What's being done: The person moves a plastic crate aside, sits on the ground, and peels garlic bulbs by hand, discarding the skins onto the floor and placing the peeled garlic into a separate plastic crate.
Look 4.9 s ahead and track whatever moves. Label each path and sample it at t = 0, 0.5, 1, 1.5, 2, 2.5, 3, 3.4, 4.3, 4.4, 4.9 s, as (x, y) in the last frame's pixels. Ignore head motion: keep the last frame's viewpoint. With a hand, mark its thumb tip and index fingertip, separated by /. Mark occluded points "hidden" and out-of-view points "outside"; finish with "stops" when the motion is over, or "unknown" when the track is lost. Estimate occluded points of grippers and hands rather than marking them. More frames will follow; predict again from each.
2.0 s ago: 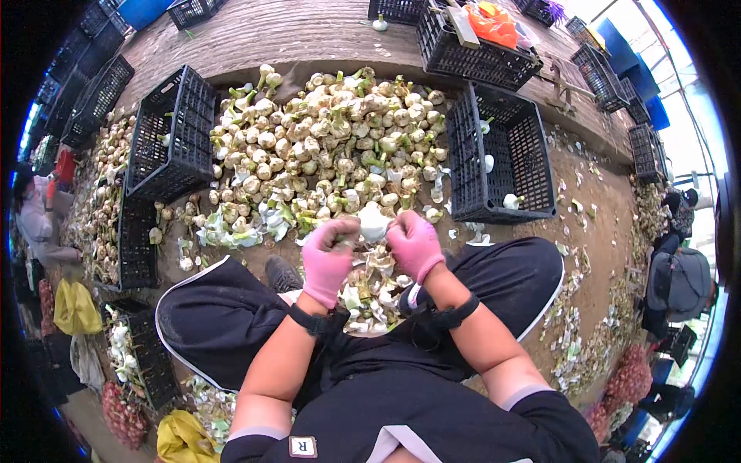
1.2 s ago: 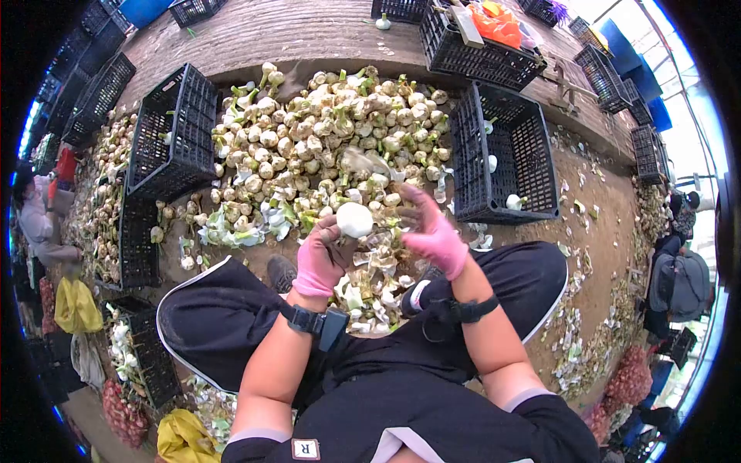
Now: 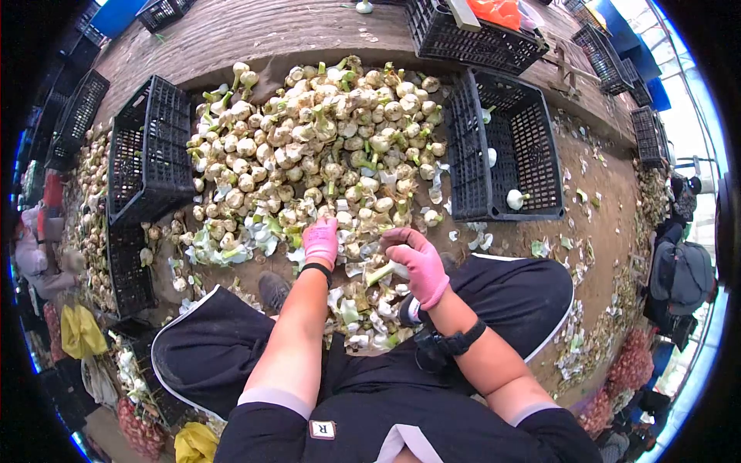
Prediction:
garlic bulb with stalk: (398, 267) (387, 259) (387, 246) (388, 273) (389, 300) (392, 259) (391, 249) (392, 261) (391, 257) (393, 252) (406, 253)
garlic bulb with stalk: (326, 214) (378, 232) (359, 262) (363, 258) (360, 312) (373, 252) (361, 263) (369, 254) (371, 250) (374, 244) (350, 235)
left hand: (332, 229)/(330, 222) (346, 231)/(353, 220) (329, 254)/(342, 234) (334, 274)/(334, 250) (297, 262)/(303, 238) (353, 279)/(351, 258) (326, 256)/(337, 232) (340, 275)/(343, 253) (354, 282)/(355, 257) (351, 277)/(350, 255) (322, 258)/(328, 245)
right hand: (391, 252)/(386, 237) (395, 224)/(368, 240) (358, 282)/(356, 253) (366, 284)/(352, 250) (363, 311)/(349, 317) (389, 244)/(363, 251) (366, 283)/(360, 264) (378, 270)/(362, 246) (388, 240)/(373, 249) (393, 237)/(380, 245) (416, 240)/(388, 251)

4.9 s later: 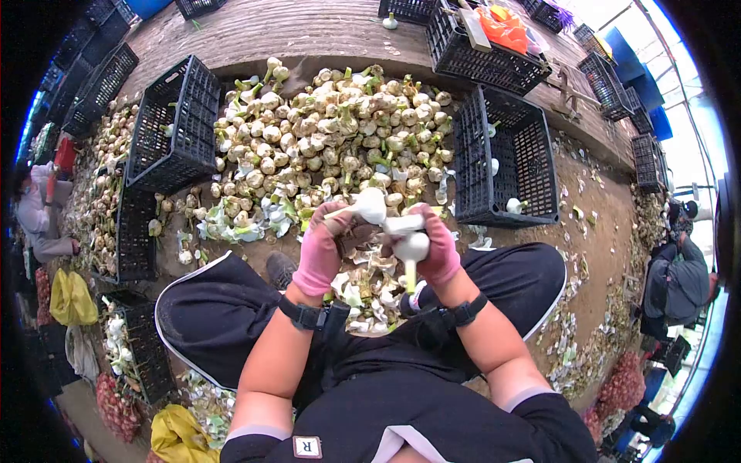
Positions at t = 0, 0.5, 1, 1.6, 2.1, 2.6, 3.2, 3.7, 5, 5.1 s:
garlic bulb with stalk: (411, 247) (414, 240) (511, 174) (502, 159) stops
garlic bulb with stalk: (369, 205) (265, 150) (166, 134) hidden hidden hidden hidden hidden hidden hidden
large garlic bulb with stalk: hidden hidden hidden (324, 176) (358, 200) (379, 211) (388, 218) (385, 251) (380, 220) (404, 220)
left hand: (346, 215)/(351, 206) (243, 166)/(258, 158) (253, 160)/(246, 152) (315, 178)/(316, 159) (341, 195)/(345, 187) (356, 202)/(352, 181) (355, 238)/(362, 213) (352, 233)/(351, 218) (358, 229)/(362, 226) (381, 243)/(378, 233)
right hand: (430, 206)/(405, 213) (415, 206)/(405, 212) (497, 178)/(484, 176) (422, 189)/(410, 188) (406, 192)/(398, 194) (379, 235)/(386, 202) (406, 224)/(384, 204) (383, 225)/(363, 218) (379, 238)/(385, 195) (404, 219)/(404, 194)

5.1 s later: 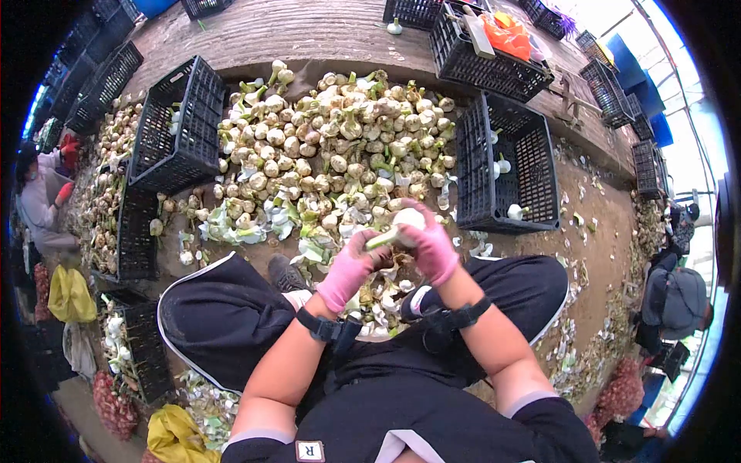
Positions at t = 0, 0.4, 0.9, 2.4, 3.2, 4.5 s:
large garlic bulb with stalk: (406, 225) (535, 153) (511, 162) stops
garlic bulb with stalk: hidden hidden (387, 182) (382, 231) (400, 246) (393, 243)
left hand: (384, 248)/(381, 237) (396, 266)/(394, 250) (393, 264)/(394, 247) (354, 216)/(369, 206) (382, 264)/(393, 246) (374, 251)/(374, 222)
right hand: (408, 224)/(408, 199) (502, 154)/(494, 154) (386, 197)/(381, 177) (390, 248)/(374, 246) (397, 233)/(389, 216) (397, 237)/(396, 217)

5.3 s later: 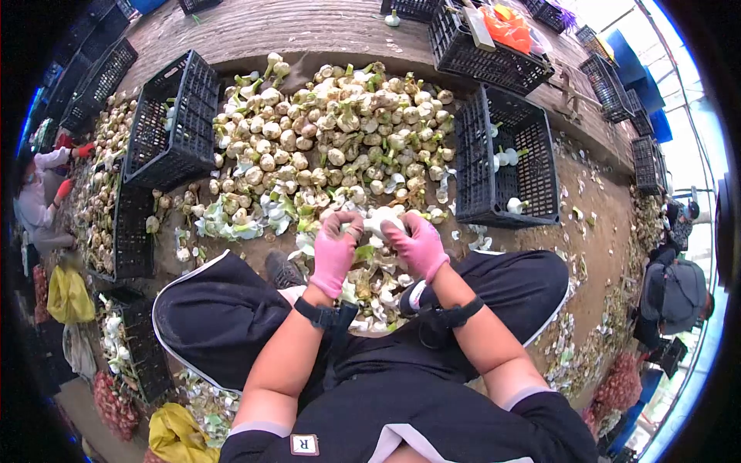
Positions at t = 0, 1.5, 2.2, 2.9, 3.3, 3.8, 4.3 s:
garlic bulb with stalk: (386, 222) (394, 239) (390, 242) (391, 247) (389, 251) (399, 242) (399, 229)
garlic bulb with stalk: hidden hidden hidden hidden (359, 206) (371, 196) (385, 216)
left hand: (355, 218)/(353, 217) (340, 161)/(328, 149) (357, 177)/(358, 162) (378, 214)/(383, 196) (382, 231)/(373, 207) (378, 208)/(372, 188) (359, 211)/(357, 188)
right hand: (386, 226)/(392, 229) (390, 223)/(384, 220) (383, 226)/(376, 219) (384, 230)/(379, 223) (383, 234)/(379, 226) (393, 221)/(395, 209) (371, 233)/(394, 193)

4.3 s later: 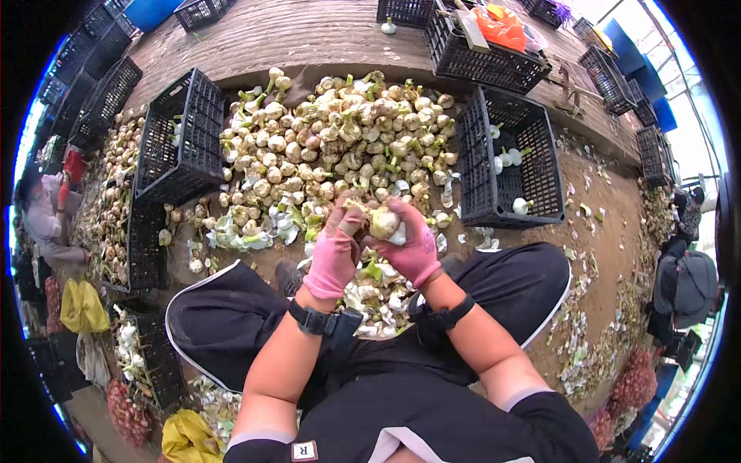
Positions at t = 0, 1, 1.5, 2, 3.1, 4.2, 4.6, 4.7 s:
garlic bulb with stalk: (397, 235) (397, 246) (393, 249) (394, 269) (398, 249) (463, 215) (500, 189) (500, 189)
garlic bulb with stalk: (383, 222) (379, 237) (374, 241) (385, 236) (368, 224) (471, 191) (504, 156) hidden
garlic bulb with stalk: hidden hidden hidden hidden hidden (396, 219) (396, 219) (381, 224)
left hand: (358, 219)/(356, 196) (354, 236)/(358, 215) (357, 240)/(357, 224) (357, 252)/(370, 242) (365, 244)/(364, 230) (306, 215)/(304, 198) (287, 210)/(276, 195) (290, 210)/(279, 195)
right hand: (371, 239)/(391, 200) (372, 256)/(384, 217) (368, 259)/(374, 225) (386, 228)/(374, 233) (386, 238)/(382, 215) (492, 171)/(467, 170) (424, 200)/(418, 192) (395, 233)/(381, 220)

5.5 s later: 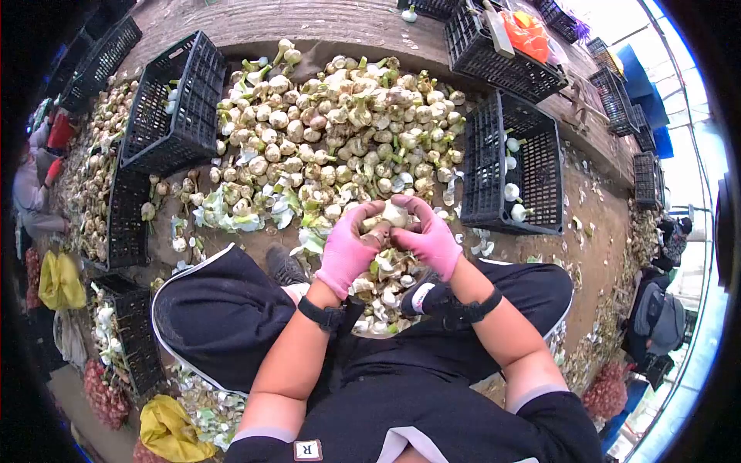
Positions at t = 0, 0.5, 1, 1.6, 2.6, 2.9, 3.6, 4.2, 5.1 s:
garlic bulb with stalk: (396, 215) (414, 250) (413, 251) (426, 270) (378, 207) (418, 220) (402, 225) (417, 267) (426, 260)
small garlic bulb: hidden hidden hidden hidden hidden hidden (388, 205) (406, 236) (407, 234)
left hand: (386, 230)/(377, 207) (382, 221)/(393, 207) (383, 230)/(384, 202) (353, 218)/(358, 209) (349, 206)/(351, 204) (359, 209)/(351, 187) (360, 218)/(354, 192) (387, 231)/(387, 211) (384, 230)/(386, 208)
right hand: (397, 230)/(394, 203) (400, 258)/(411, 234) (403, 259)/(416, 232) (419, 225)/(392, 219) (398, 267)/(397, 241) (403, 204)/(395, 200) (392, 204)/(382, 213) (415, 233)/(398, 225) (399, 256)/(406, 217)

